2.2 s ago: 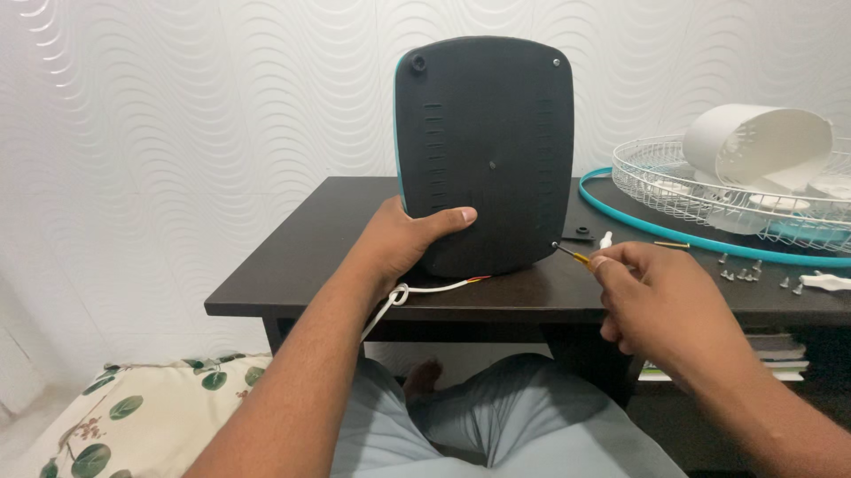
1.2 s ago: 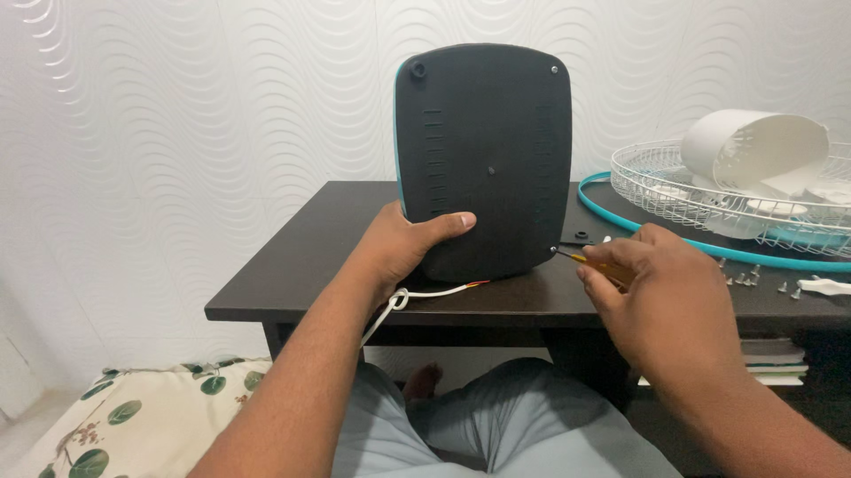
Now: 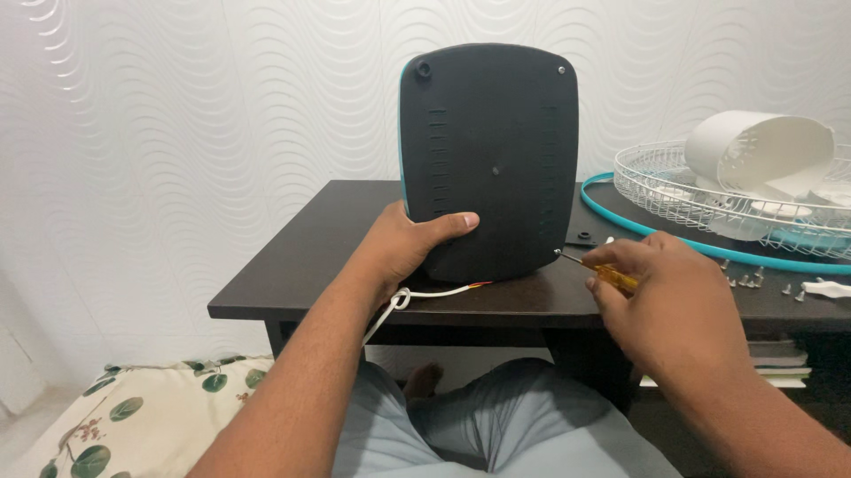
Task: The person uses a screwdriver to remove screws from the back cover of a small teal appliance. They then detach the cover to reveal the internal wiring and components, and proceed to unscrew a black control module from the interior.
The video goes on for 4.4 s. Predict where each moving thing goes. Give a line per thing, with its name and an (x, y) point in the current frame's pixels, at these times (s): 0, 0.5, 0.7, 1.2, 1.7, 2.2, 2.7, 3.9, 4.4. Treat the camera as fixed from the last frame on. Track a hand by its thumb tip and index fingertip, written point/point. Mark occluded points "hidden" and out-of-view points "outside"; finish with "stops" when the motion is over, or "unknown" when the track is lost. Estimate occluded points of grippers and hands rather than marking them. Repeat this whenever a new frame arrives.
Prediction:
yellow screwdriver: (604, 272) (600, 278) (603, 254) (567, 237) (570, 234) (562, 235) (568, 235) (569, 242) (578, 239)
right hand: (592, 287)/(597, 265) (598, 294)/(603, 276) (588, 263)/(608, 249) (554, 251)/(576, 264) (551, 252)/(579, 255) (551, 247)/(572, 252) (553, 259)/(574, 241) (557, 266)/(573, 248) (564, 253)/(576, 251)

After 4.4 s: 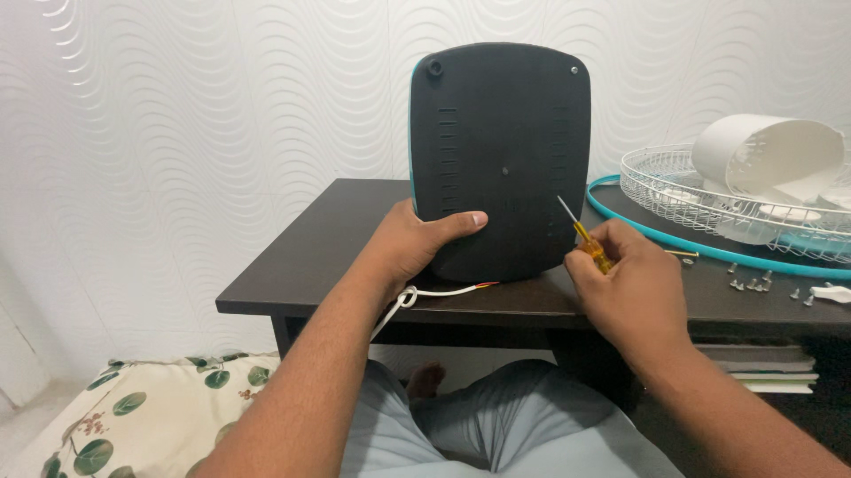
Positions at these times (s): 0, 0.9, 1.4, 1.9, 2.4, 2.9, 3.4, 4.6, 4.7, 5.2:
teal appliance base with black cover: (500, 162) (497, 167) (497, 169) (510, 169) (494, 192) (503, 203) stops
yellow screwdriver: (588, 239) hidden hidden (782, 251) (632, 112) (663, 107) (642, 98) (630, 89) (625, 86) (609, 92)
small silver screw: (573, 69) (573, 69) (573, 69) (573, 69) (573, 69) (594, 80) (596, 76) (592, 85) (589, 82) (595, 74)
left hand: (484, 222)/(465, 214) (483, 224)/(465, 217) (482, 227)/(460, 222) (460, 118)/(362, 97) (561, 108)/(560, 69) (569, 122)/(583, 102) stops
right hand: (573, 253)/(585, 251) (820, 295)/(822, 302) (817, 296)/(816, 302) (769, 267)/(765, 277) (620, 118)/(621, 116) (653, 117)/(654, 108) (651, 100)/(649, 115) (650, 62)/(658, 108) (641, 60)/(648, 93) (625, 103)/(606, 95)

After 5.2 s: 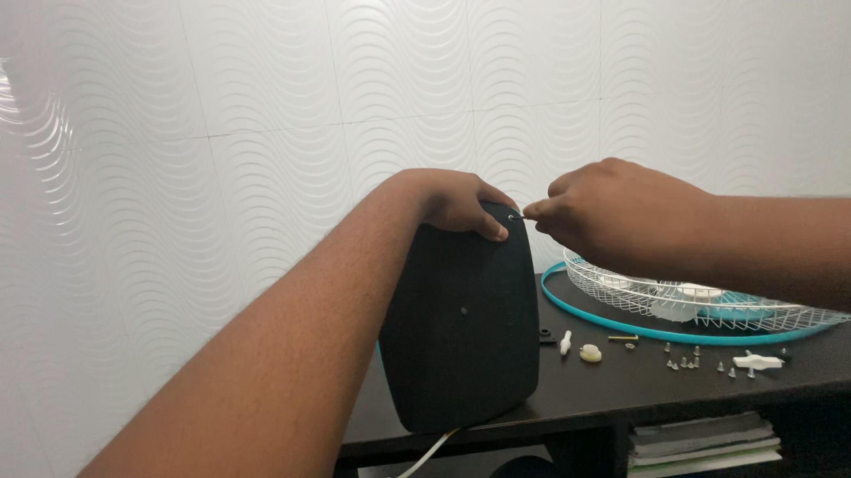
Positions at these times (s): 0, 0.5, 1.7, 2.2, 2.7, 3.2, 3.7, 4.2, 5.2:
yellow screwdriver: (528, 218) (538, 207) (536, 215) (525, 214) (535, 213) (546, 210) (522, 190) (511, 192) (561, 215)
left hand: (503, 237)/(512, 212) (502, 238)/(510, 213) (503, 238)/(511, 213) (505, 228)/(508, 211) (505, 227)/(510, 211) (504, 226)/(507, 210) (486, 238)/(506, 214) (485, 242)/(499, 223) (501, 218)/(506, 206)
right hand: (540, 229)/(527, 217) (558, 213)/(556, 206) (545, 235)/(547, 214) (558, 215)/(528, 206) (546, 220)/(557, 213) (548, 222)/(559, 211) (513, 219)/(533, 213) (509, 224)/(529, 212) (559, 222)/(563, 215)

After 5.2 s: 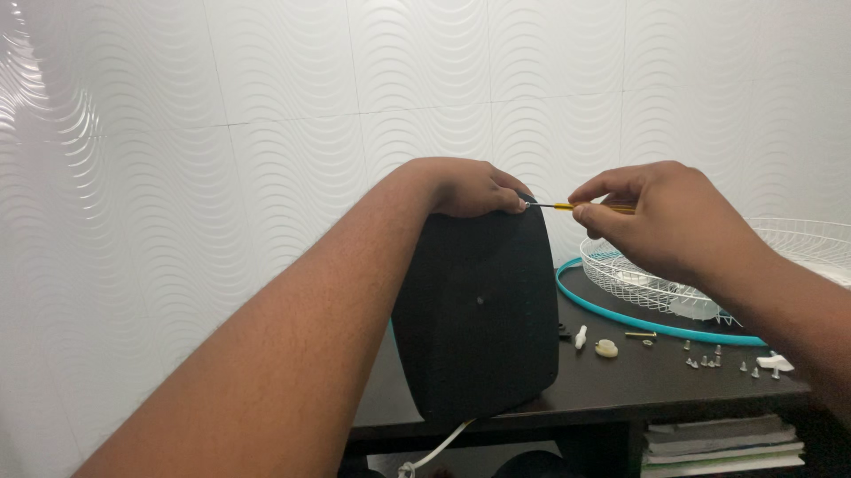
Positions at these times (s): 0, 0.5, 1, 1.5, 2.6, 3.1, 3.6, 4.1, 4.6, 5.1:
yellow screwdriver: (581, 207) (579, 204) (579, 204) (578, 203) (553, 204) (553, 200) (571, 189) (575, 196) (582, 192) (569, 188)
left hand: (518, 209)/(524, 197) (520, 207)/(526, 196) (520, 206)/(529, 197) (520, 207)/(527, 196) (518, 207)/(527, 198) (521, 207)/(525, 198) (524, 205)/(524, 197) (524, 206)/(525, 197) (519, 208)/(543, 188) (516, 196)/(532, 193)
right hand: (579, 214)/(582, 207) (577, 213)/(576, 200) (581, 213)/(580, 204) (580, 210)/(580, 201) (566, 211)/(577, 212) (568, 197)/(588, 187) (564, 209)/(563, 179) (571, 214)/(573, 194) (564, 209)/(577, 189) (569, 199)/(578, 183)

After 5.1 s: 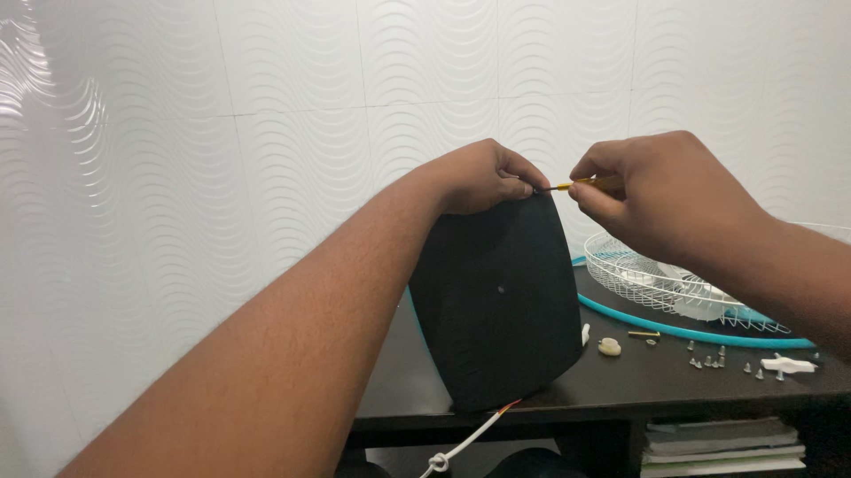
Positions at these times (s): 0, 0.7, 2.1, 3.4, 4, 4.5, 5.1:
teal appliance base with black cover: (495, 292) (481, 293) (485, 293) (465, 281) stops
yellow screwdriver: (580, 185) (583, 204) (643, 233) (578, 363) (586, 379) stops
small silver screw: (536, 190) (536, 196) hidden hidden (598, 337) (673, 358) (800, 366)
left hand: (525, 192)/(541, 189) (527, 201)/(534, 196) (533, 203)/(534, 193) (549, 176)/(528, 175) (590, 306)/(598, 302) (667, 358)/(667, 352) (551, 303)/(552, 293)
right hand: (580, 195)/(588, 180) (575, 205)/(578, 193) (625, 226)/(629, 206) (561, 363)/(555, 332) (633, 334)/(635, 317) (690, 373)/(681, 368) (792, 352)/(794, 353)

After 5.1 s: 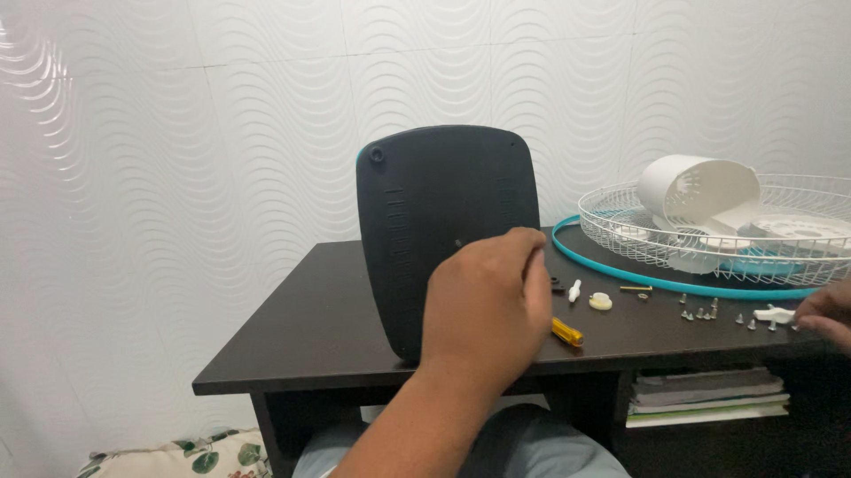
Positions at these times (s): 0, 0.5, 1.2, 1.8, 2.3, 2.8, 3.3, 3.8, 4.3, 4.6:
teal appliance base with black cover: (449, 236) (449, 236) (449, 236) (427, 228) (425, 226) (428, 232) stops
left hand: (537, 259)/(539, 249) (462, 239)/(466, 228) (377, 250)/(326, 223) (362, 269)/(350, 269) (375, 276)/(353, 289) (383, 282)/(362, 306) (394, 286)/(365, 315) (407, 292)/(357, 281) (428, 340)/(386, 291) (418, 332)/(386, 285)
right hand: (787, 311)/(790, 313) (777, 313)/(780, 315) (676, 305)/(681, 302) (494, 261)/(512, 257) (495, 274)/(513, 263) (495, 280)/(518, 278) (495, 279)/(523, 268) (492, 279)/(509, 250) (494, 292)/(516, 246) (490, 300)/(515, 245)

